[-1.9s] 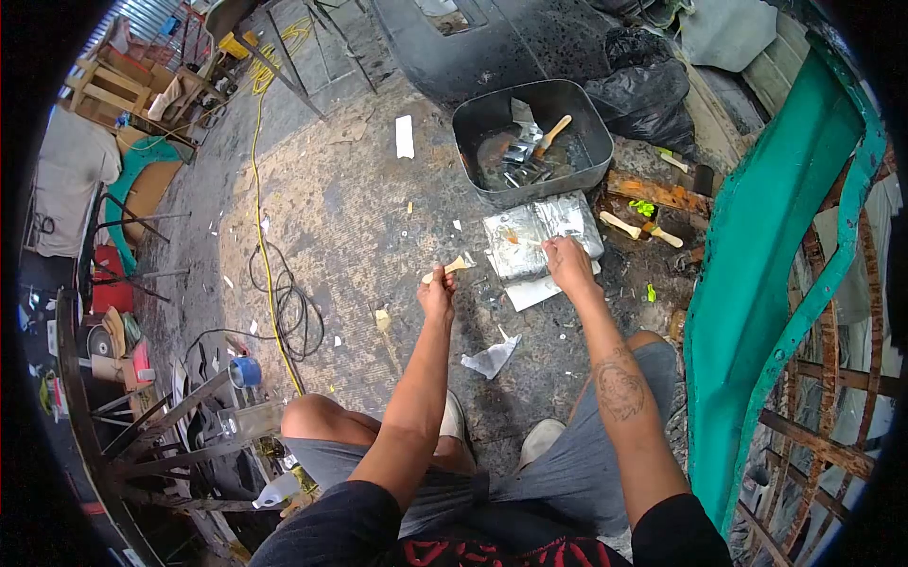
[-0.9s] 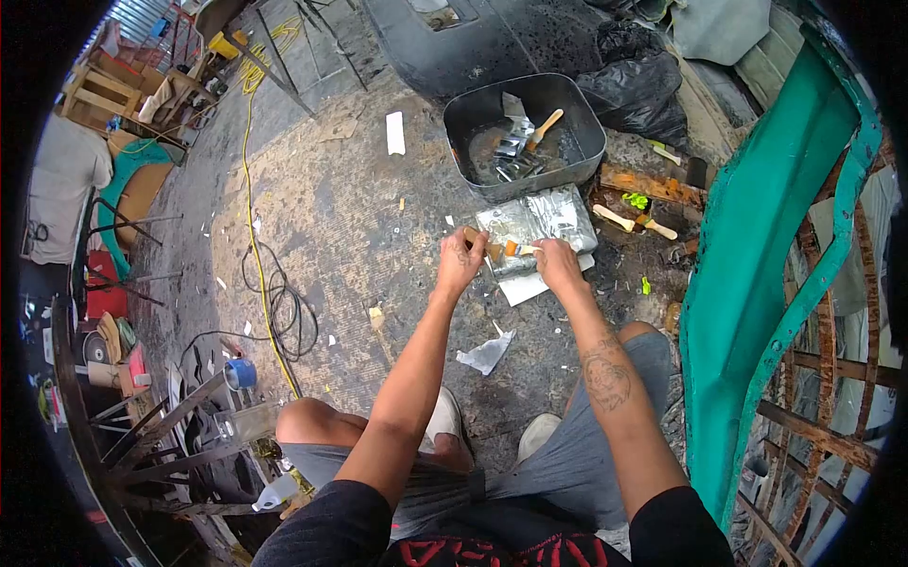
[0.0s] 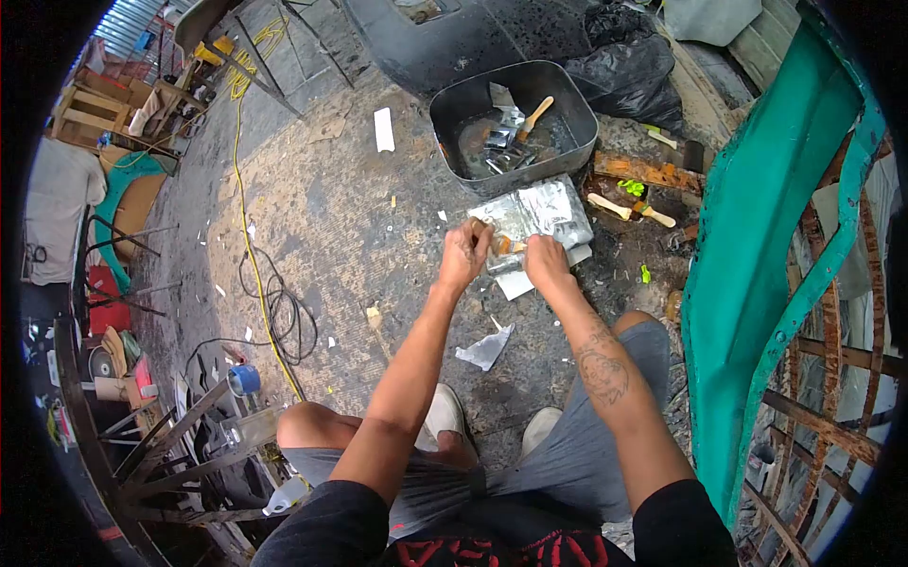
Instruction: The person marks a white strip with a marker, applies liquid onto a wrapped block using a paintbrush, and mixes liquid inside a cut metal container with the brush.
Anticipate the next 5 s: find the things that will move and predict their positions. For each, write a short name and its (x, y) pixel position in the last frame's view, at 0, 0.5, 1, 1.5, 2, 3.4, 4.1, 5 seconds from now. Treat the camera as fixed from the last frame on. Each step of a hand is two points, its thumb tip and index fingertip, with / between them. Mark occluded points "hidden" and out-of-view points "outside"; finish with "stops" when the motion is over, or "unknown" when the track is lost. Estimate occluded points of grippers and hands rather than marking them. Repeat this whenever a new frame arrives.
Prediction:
orange-bristled paintbrush: (518, 245) (519, 246) (518, 247) (519, 248) (543, 239) (519, 245) stops
wooden brush handle scraper: (484, 235) (484, 235) (490, 232) (481, 232) (496, 236) (467, 240) (481, 252) (480, 258)
left hand: (490, 230)/(482, 235) (491, 228)/(484, 234) (492, 223)/(484, 229) (487, 224)/(480, 229) (500, 224)/(493, 233) (467, 232)/(465, 240) (488, 242)/(483, 249) (481, 247)/(478, 253)
right hand: (532, 248)/(532, 252) (531, 250)/(532, 253) (532, 249)/(531, 251) (533, 252)/(534, 252) (555, 238)/(557, 234) (532, 248)/(532, 240) (528, 259)/(530, 254) (526, 260)/(530, 255)

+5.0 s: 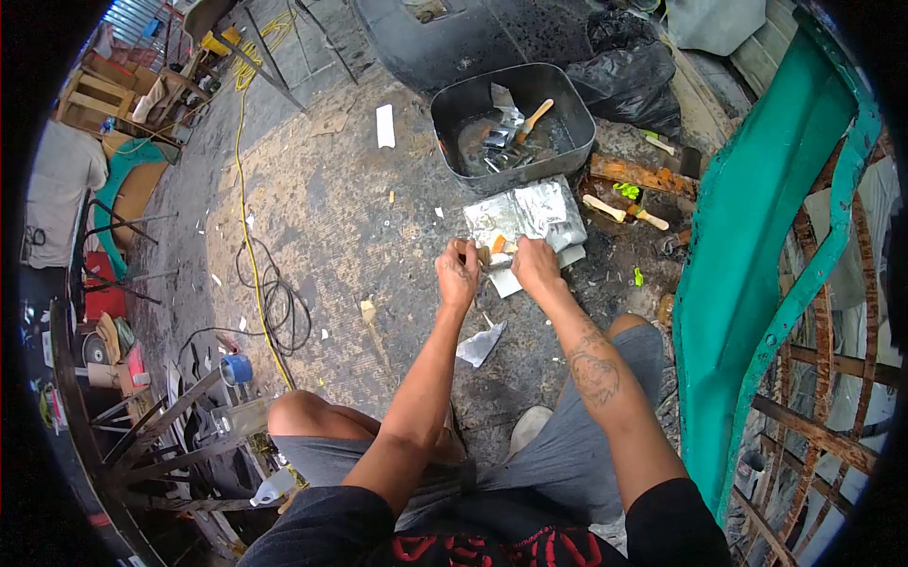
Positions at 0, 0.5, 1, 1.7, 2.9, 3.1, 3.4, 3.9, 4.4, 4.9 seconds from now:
orange-bristled paintbrush: (512, 248) (512, 248) (513, 249) (515, 248) (515, 248) (517, 235) (523, 229) (512, 240) (514, 249) (512, 248)
wooden brush handle scraper: (474, 254) (475, 255) (479, 261) (483, 247) (469, 228) (437, 236) (451, 250) (430, 242) (483, 234) (485, 233)
left hand: (476, 243)/(472, 249) (477, 246)/(474, 253) (478, 252)/(477, 260) (483, 238)/(479, 245) (470, 221)/(465, 228) (438, 229)/(441, 236) (441, 243)/(447, 247) (428, 236)/(431, 246) (486, 227)/(478, 233) (486, 227)/(480, 233)
right hand: (520, 257)/(523, 252) (519, 258)/(522, 254) (517, 256)/(522, 254) (518, 257)/(524, 254) (525, 252)/(526, 250) (526, 240)/(530, 238) (531, 229)/(533, 233) (520, 237)/(525, 248) (518, 245)/(527, 253) (515, 244)/(526, 253)

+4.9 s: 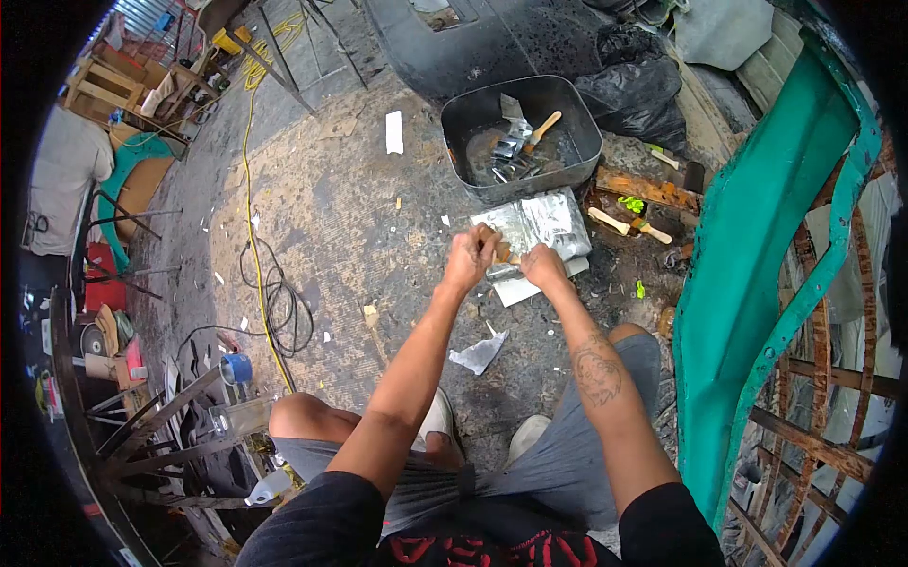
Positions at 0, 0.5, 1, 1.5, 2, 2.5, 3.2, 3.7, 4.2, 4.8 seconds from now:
orange-bristled paintbrush: (518, 258) (518, 235) (436, 245) (320, 278) (233, 417) (286, 534) (282, 520) (307, 546) (301, 533) (282, 518)
wooden brush handle scraper: (491, 242) (434, 278) (475, 306) stops
cut metal container with gold interior: hidden hidden hidden (296, 472) (296, 472) (296, 472) (296, 472) (297, 475) (294, 481) (325, 419)
left hand: (494, 237)/(487, 242) (435, 276)/(435, 279) (457, 322)/(442, 302) (320, 301)/(331, 301) (228, 434)/(235, 432) (291, 542)/(296, 539) (288, 528)/(292, 526) (318, 557)/(319, 552) (311, 545)/(312, 541) (281, 519)/(282, 518)
right hand: (520, 254)/(531, 263) (528, 231)/(532, 245) (437, 255)/(443, 254) (339, 289)/(343, 289) (383, 301)/(392, 295) (340, 361)/(348, 353) (357, 390)/(369, 387) (311, 466)/(322, 461) (308, 458)/(310, 450) (346, 395)/(350, 376)

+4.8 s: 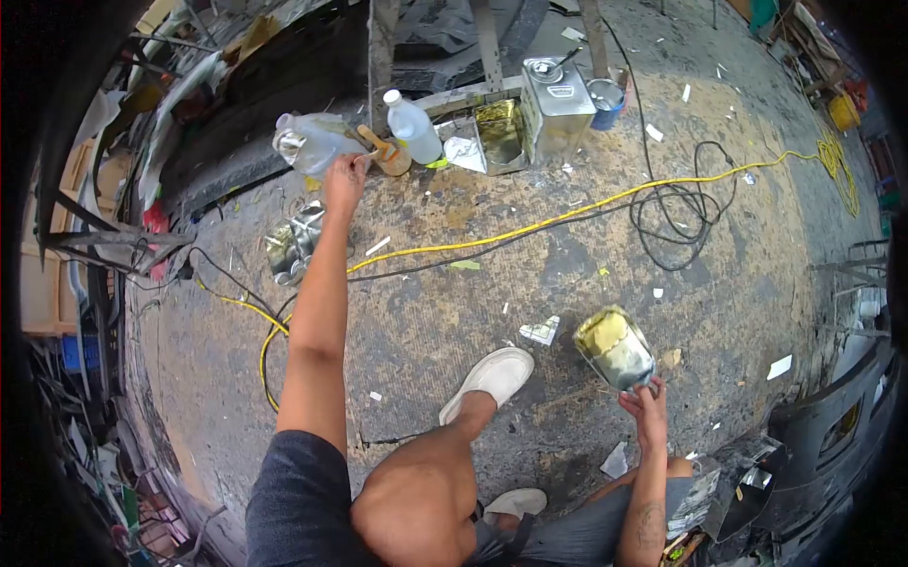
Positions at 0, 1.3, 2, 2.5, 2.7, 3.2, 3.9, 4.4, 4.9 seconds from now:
orange-bristled paintbrush: (363, 159) (378, 151) (372, 160) (362, 166) (355, 161) (375, 218) (768, 461) (746, 530) (721, 527)
cut metal container with gold interior: (614, 349) (612, 381) (611, 375) (610, 353) (608, 340) (599, 347) (703, 533) stops
left hand: (360, 159)/(361, 157) (382, 158)/(384, 155) (365, 163)/(365, 159) (357, 163)/(352, 161) (349, 161)/(348, 162) (359, 237)/(368, 240) (770, 453)/(764, 449) (742, 518)/(736, 522) (709, 518)/(700, 522)
right hand: (641, 386)/(649, 376) (637, 416)/(645, 405) (635, 411)/(640, 403) (602, 381)/(608, 379) (594, 369)/(599, 369) (577, 368)/(570, 364) (732, 487)/(722, 469) (729, 538)/(727, 530) (713, 530)/(710, 524)

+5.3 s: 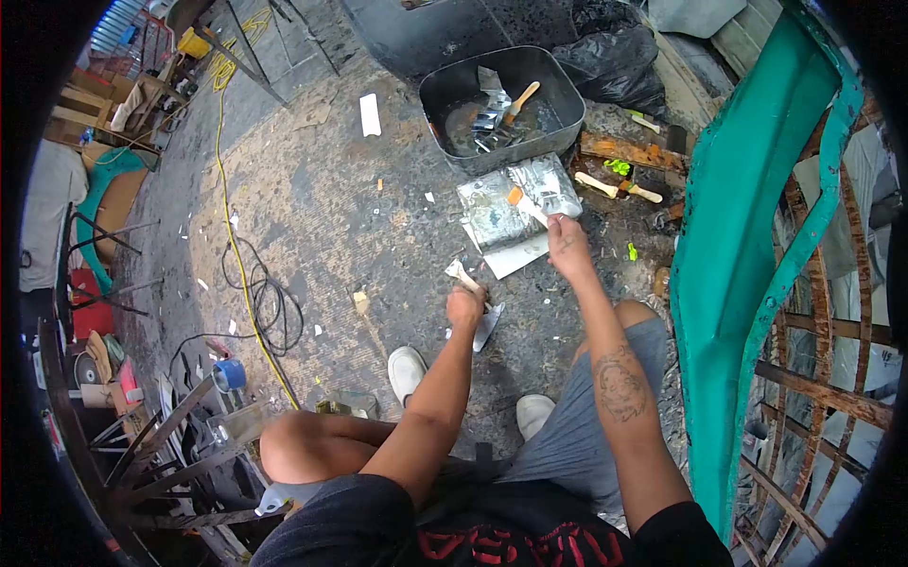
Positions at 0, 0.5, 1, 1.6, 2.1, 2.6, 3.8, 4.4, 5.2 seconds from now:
orange-bristled paintbrush: (532, 210) (518, 215) (510, 217) (510, 227) stops
wooden brush handle scraper: (465, 279) (422, 277) (450, 211) (472, 208) (488, 212) (463, 218) (484, 220) (489, 212) (469, 217)
left hand: (483, 286)/(468, 296) (440, 282)/(431, 283) (441, 216)/(441, 215) (474, 200)/(468, 199) (483, 201)/(476, 199) (459, 204)/(452, 205) (482, 211)/(477, 209) (484, 202)/(480, 199) (462, 206)/(456, 208)
right hand: (550, 220)/(547, 220) (540, 216)/(538, 219) (525, 216)/(529, 219) (525, 222)/(527, 224) (522, 223)/(523, 224) (522, 223)/(524, 228) stops

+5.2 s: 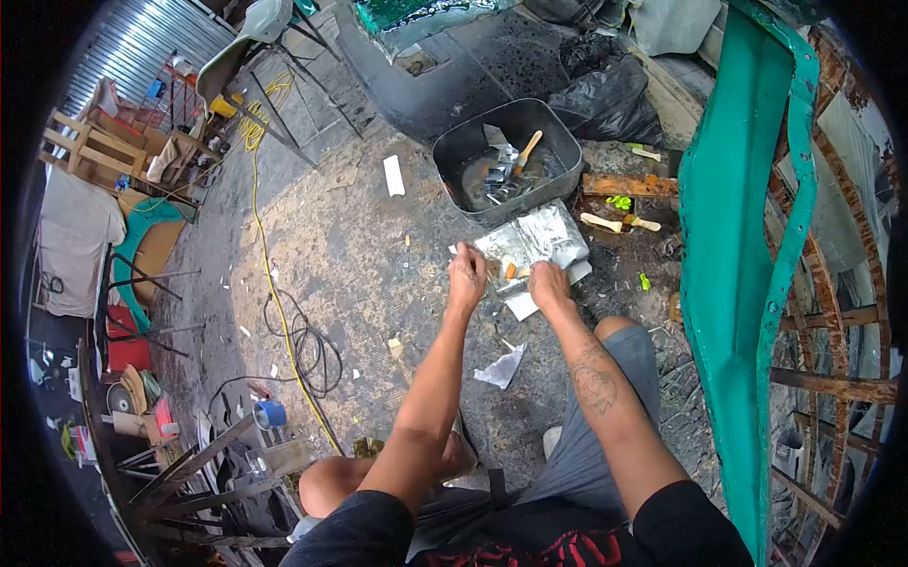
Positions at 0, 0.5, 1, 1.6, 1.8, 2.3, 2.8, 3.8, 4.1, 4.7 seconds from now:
wooden brush handle scraper: (484, 265) (491, 272) (498, 279) (494, 267) (503, 266) (507, 260) (498, 250) (503, 276) (499, 277) (492, 276)
left hand: (476, 257)/(471, 258) (485, 264)/(481, 265) (491, 269)/(487, 272) (491, 261)/(485, 259) (495, 254)/(490, 253) (498, 249)/(494, 248) (497, 248)/(494, 245) (499, 265)/(495, 267) (492, 267)/(487, 270) (487, 270)/(483, 271)

